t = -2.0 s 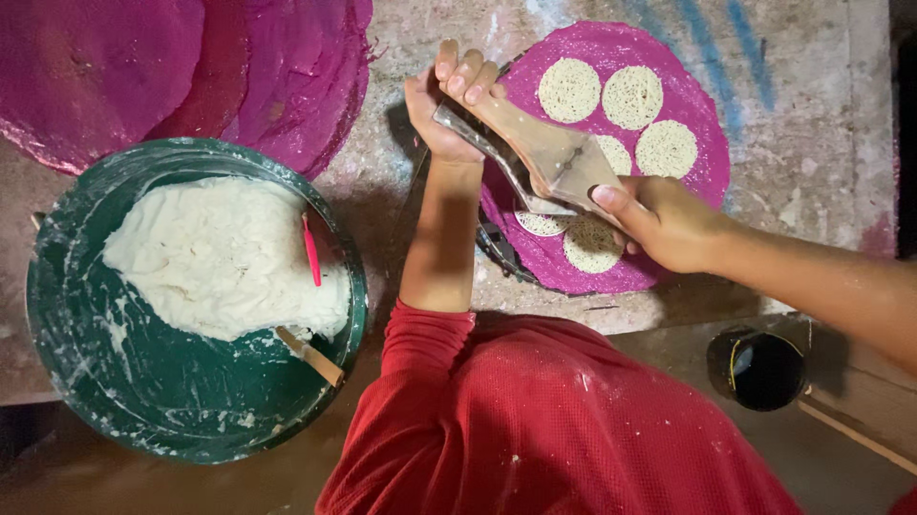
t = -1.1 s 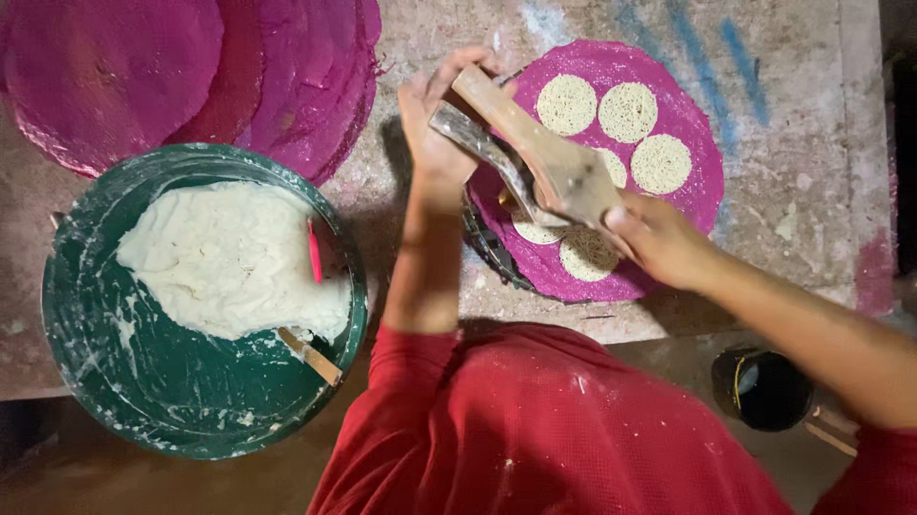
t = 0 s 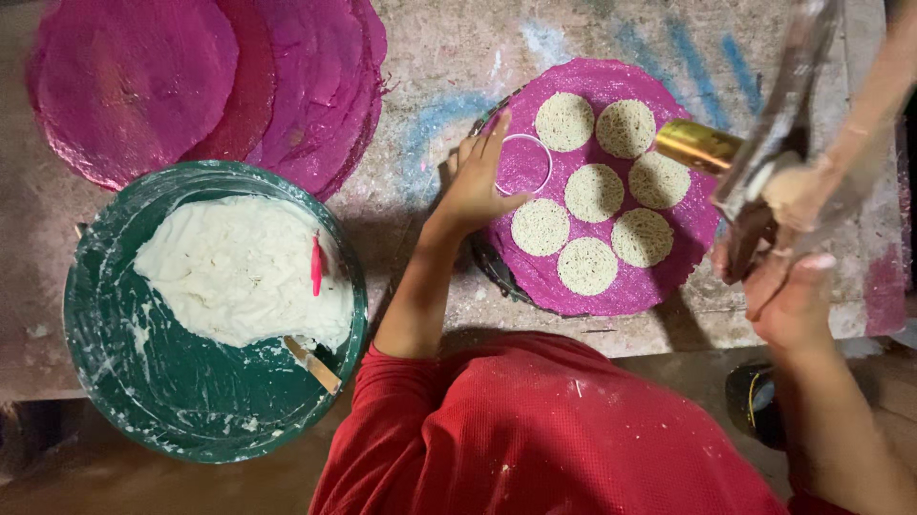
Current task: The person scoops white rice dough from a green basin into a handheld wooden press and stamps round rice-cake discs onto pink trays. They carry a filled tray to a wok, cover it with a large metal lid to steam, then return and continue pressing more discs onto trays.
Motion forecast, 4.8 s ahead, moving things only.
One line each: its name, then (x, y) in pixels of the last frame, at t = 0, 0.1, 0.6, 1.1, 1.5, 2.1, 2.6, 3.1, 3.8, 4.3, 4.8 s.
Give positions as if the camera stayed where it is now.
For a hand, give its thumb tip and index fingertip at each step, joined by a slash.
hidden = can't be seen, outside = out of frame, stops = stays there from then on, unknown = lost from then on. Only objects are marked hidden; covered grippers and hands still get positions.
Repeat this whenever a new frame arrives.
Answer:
wooden dough press with brass cylinder: (781, 179) (733, 166) (521, 120) (534, 125) (510, 127) (534, 114) (656, 94) (794, 225) (795, 243) stops
white ring mold: (523, 164) (517, 166) (517, 166) (517, 166) (517, 166) (517, 166) (520, 161) (444, 224) (440, 240) (437, 250) (437, 250)
pink mat with rice-cake discs: (598, 189) (598, 189) (598, 189) (598, 189) (598, 189) (598, 189) (598, 189) (598, 189) (598, 189) (602, 181) (796, 56)
left hand: (525, 201)/(500, 115) (539, 168)/(508, 91) (375, 67)/(413, 81) (425, 79)/(446, 89) (392, 71)/(417, 82) (415, 59)/(442, 67) (539, 184)/(493, 126) (467, 232)/(414, 193) (486, 224)/(466, 207) (495, 174)/(479, 172) (691, 2)/outside
right hand: (823, 257)/(746, 225) (752, 221)/(696, 216) (573, 123)/(612, 175) (583, 127)/(614, 153) (555, 136)/(569, 164) (578, 117)/(598, 148) (704, 150)/(652, 164) (761, 268)/(806, 289) (733, 162)/(746, 144) (710, 121)/(718, 119) outside

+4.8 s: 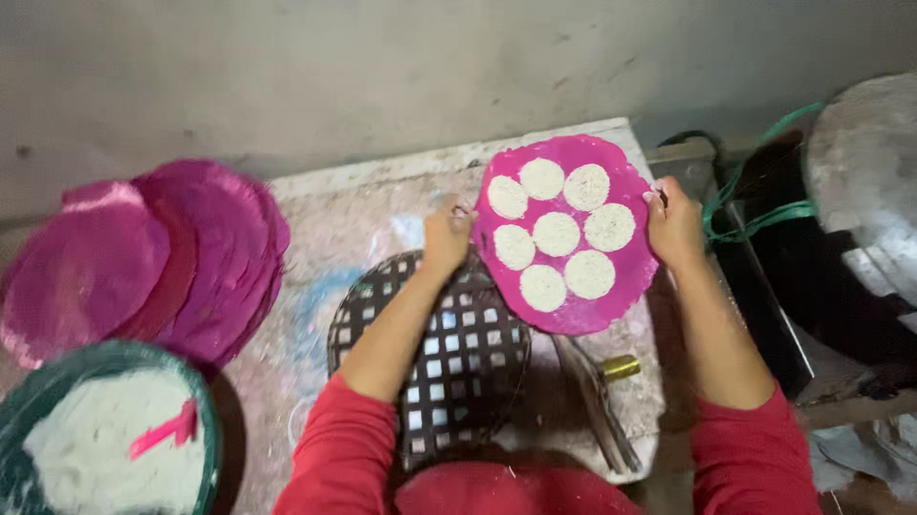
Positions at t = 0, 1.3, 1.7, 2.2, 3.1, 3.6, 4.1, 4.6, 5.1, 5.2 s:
pink mat with rice-cake discs: (563, 233) (565, 211) stops
dark pink round mesh mat: (175, 272) (175, 272) (172, 271) (166, 271) (410, 302) (422, 330) (355, 306) (397, 355) (430, 328) (432, 338)
magenta round mesh mat: (83, 272) (83, 272) (103, 259) (142, 249) (157, 238) (99, 266) stops
left hand: (477, 207)/(471, 205) (316, 434)/(313, 419) (311, 438)/(314, 424) (328, 372)/(328, 356) (119, 277)/(92, 303) (334, 312)/(293, 296) (262, 341)/(305, 319) (319, 345)/(302, 316) (359, 343)/(343, 324) (358, 342)/(341, 328)
right hand: (647, 188)/(652, 180) (133, 309)/(91, 281) (175, 303)/(175, 302) (187, 228)/(182, 227) (502, 283)/(504, 283) (525, 336)/(530, 330) (436, 431)/(429, 424) (474, 416)/(458, 417) (528, 290)/(535, 289) (523, 292)/(530, 292)

